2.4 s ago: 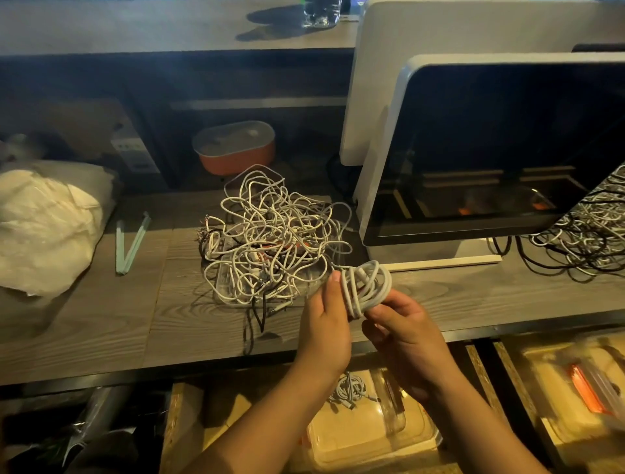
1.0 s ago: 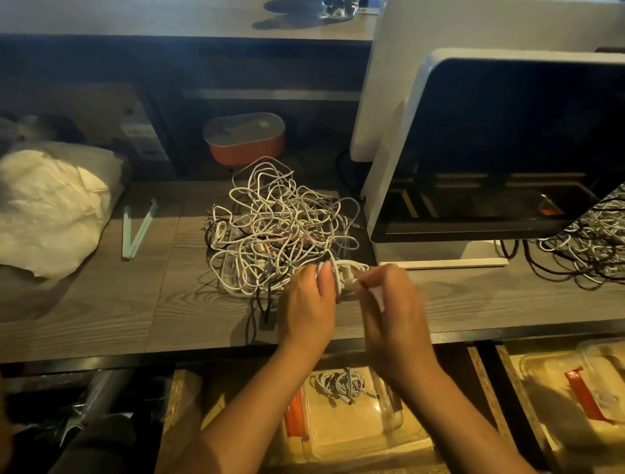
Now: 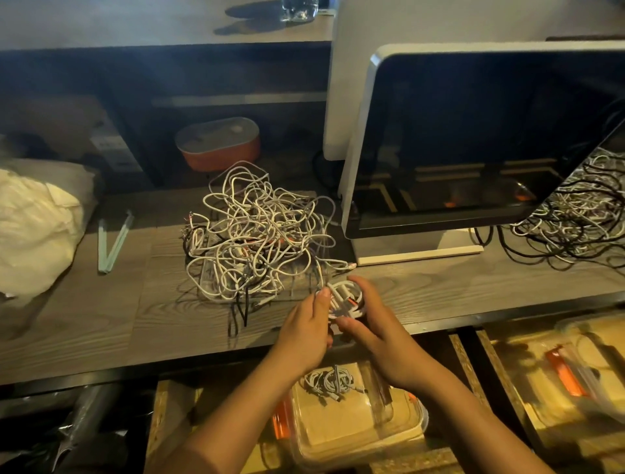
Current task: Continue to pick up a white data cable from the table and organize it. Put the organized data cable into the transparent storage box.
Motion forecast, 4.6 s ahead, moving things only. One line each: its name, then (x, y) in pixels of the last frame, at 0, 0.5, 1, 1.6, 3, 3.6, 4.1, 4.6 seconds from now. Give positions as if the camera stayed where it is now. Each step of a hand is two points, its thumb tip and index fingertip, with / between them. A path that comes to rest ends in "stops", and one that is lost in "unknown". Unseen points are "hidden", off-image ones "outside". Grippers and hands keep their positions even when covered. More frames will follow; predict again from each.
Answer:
coiled white data cable: (344, 299) (352, 328) (342, 383) (335, 372) stops
white data cable: hidden hidden hidden hidden (333, 253) (322, 262) (359, 244) (342, 251)
left hand: (325, 282)/(339, 292) (344, 324)/(347, 331) (336, 398)/(329, 372) (337, 368)/(342, 344) (326, 216)/(325, 221) (306, 225)/(302, 226) (300, 250)/(298, 245) (317, 251)/(321, 256)
right hand: (337, 316)/(334, 276) (356, 351)/(353, 305) (355, 402)/(348, 372) (354, 349)/(338, 329) (320, 267)/(327, 263) (314, 269)/(322, 264) (357, 210)/(345, 222) (327, 239)/(322, 232)

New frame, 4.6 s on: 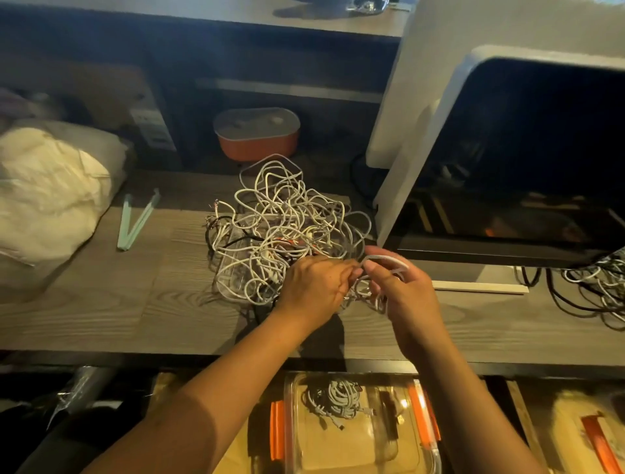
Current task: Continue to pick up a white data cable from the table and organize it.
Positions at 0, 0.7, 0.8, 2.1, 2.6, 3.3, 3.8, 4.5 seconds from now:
white data cable: (379, 274) (387, 276) (391, 285) (380, 285) (375, 296) (368, 309) (374, 297) (389, 288)
left hand: (350, 269)/(352, 273) (320, 276)/(328, 273) (326, 261)/(329, 263) (314, 263)/(312, 252) (317, 271)/(314, 268) (322, 273)/(324, 264) (322, 246)/(330, 243) (332, 254)/(336, 246)
right hand: (365, 259)/(361, 249) (382, 242)/(368, 259) (373, 247)/(364, 256) (365, 239)/(354, 256) (347, 262)/(335, 277) (336, 278)/(343, 307) (341, 283)/(349, 262) (370, 320)/(384, 251)

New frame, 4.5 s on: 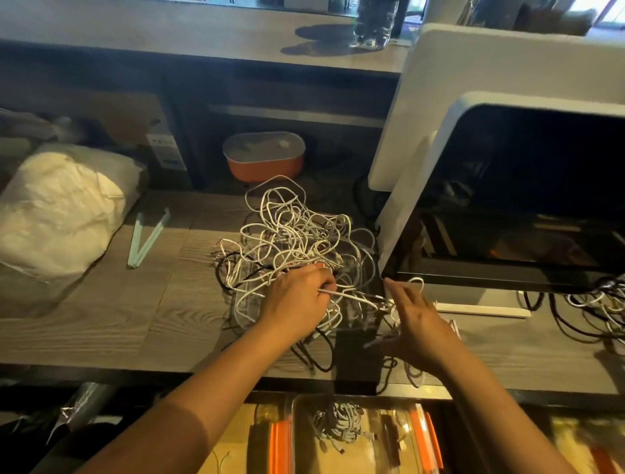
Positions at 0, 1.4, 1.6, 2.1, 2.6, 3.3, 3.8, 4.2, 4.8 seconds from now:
white data cable: (389, 311) (432, 387) (433, 381) (355, 398) (380, 341) (337, 341) (380, 301) (368, 320) (367, 306)
left hand: (332, 277)/(337, 269) (377, 336)/(397, 321) (384, 309)/(414, 315) (334, 284)/(350, 289) (349, 336)/(349, 351) (328, 250)/(337, 250) (351, 319)/(321, 316) (365, 299)/(395, 280) (327, 278)/(325, 292)
right hand: (370, 343)/(384, 274) (415, 337)/(411, 368) (362, 386)/(367, 415) (351, 371)/(339, 361) (384, 308)/(382, 309) (332, 339)/(325, 350) (409, 289)/(403, 294) (365, 317)/(358, 332) (388, 304)/(380, 318)

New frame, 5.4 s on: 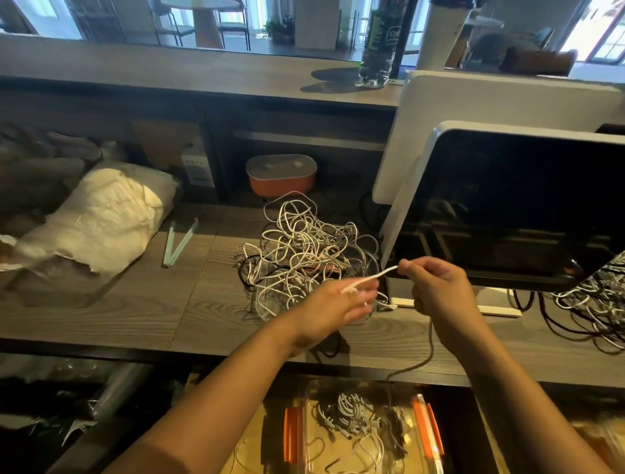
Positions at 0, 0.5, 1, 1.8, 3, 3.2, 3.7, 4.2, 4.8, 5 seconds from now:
white data cable: (369, 280) (348, 295) (365, 280) (353, 303) (358, 308) (366, 302) (353, 296) (369, 290) (364, 283) (361, 291)
left hand: (365, 292)/(378, 282) (338, 235)/(338, 240) (346, 295)/(341, 295) (351, 251)/(341, 254) (358, 270)/(342, 279) (364, 316)/(345, 304) (352, 232)/(363, 229) (372, 283)/(356, 283) (364, 227)/(378, 226) (367, 245)/(360, 235)
right hand: (399, 260)/(391, 271) (351, 301)/(345, 309) (399, 255)/(392, 260) (364, 305)/(359, 309) (373, 307)/(371, 310) (389, 290)/(389, 289) (343, 311)/(345, 323) (394, 286)/(392, 288) (360, 294)/(358, 309) (364, 298)/(362, 304)

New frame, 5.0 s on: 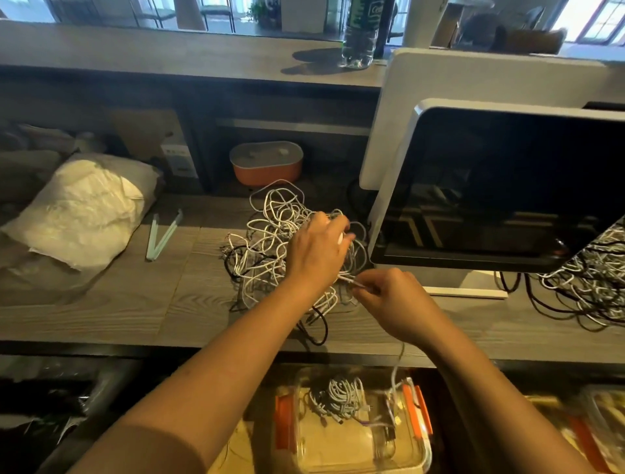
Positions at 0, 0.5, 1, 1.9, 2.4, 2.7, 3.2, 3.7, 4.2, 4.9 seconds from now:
white data cable: (346, 278) (345, 290) (341, 270) (344, 276) (355, 295) (347, 290) (372, 287) (383, 267) (371, 304) (330, 275)
left hand: (351, 231)/(345, 221) (339, 301)/(337, 292) (343, 231)/(348, 225) (359, 266)/(374, 253) (366, 253)/(350, 243) (373, 254)/(380, 288) (375, 282)/(377, 287) (380, 251)/(383, 265) (366, 295)/(367, 314) (321, 264)/(326, 280)
right hand: (349, 284)/(347, 291) (378, 273)/(377, 277) (331, 305)/(324, 310) (326, 325)/(320, 328) (337, 310)/(346, 268) (340, 292)/(340, 278) (369, 285)/(368, 288) (365, 292)/(359, 303) (370, 280)/(366, 283) (317, 313)/(307, 309)

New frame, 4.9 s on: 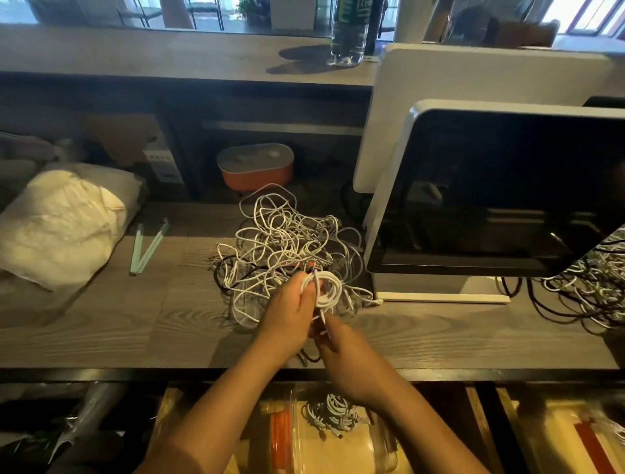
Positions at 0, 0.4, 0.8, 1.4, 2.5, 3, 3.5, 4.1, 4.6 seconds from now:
white data cable: (323, 290) (336, 319) (354, 341) (290, 294) (354, 340) (319, 303) (327, 311) (329, 309) (313, 311)
left hand: (313, 279)/(319, 297) (340, 310)/(332, 326) (359, 324)/(366, 343) (276, 287)/(289, 285) (348, 324)/(362, 340) (318, 294)/(337, 291) (309, 305)/(320, 292) (317, 305)/(323, 301) (299, 308)/(310, 304)
right hand: (311, 332)/(299, 327) (344, 317)/(338, 308) (341, 311)/(339, 312) (304, 327)/(301, 337) (359, 271)/(354, 274) (331, 304)/(327, 307) (343, 323)/(337, 314) (353, 334)/(345, 301) (334, 331)/(328, 320)

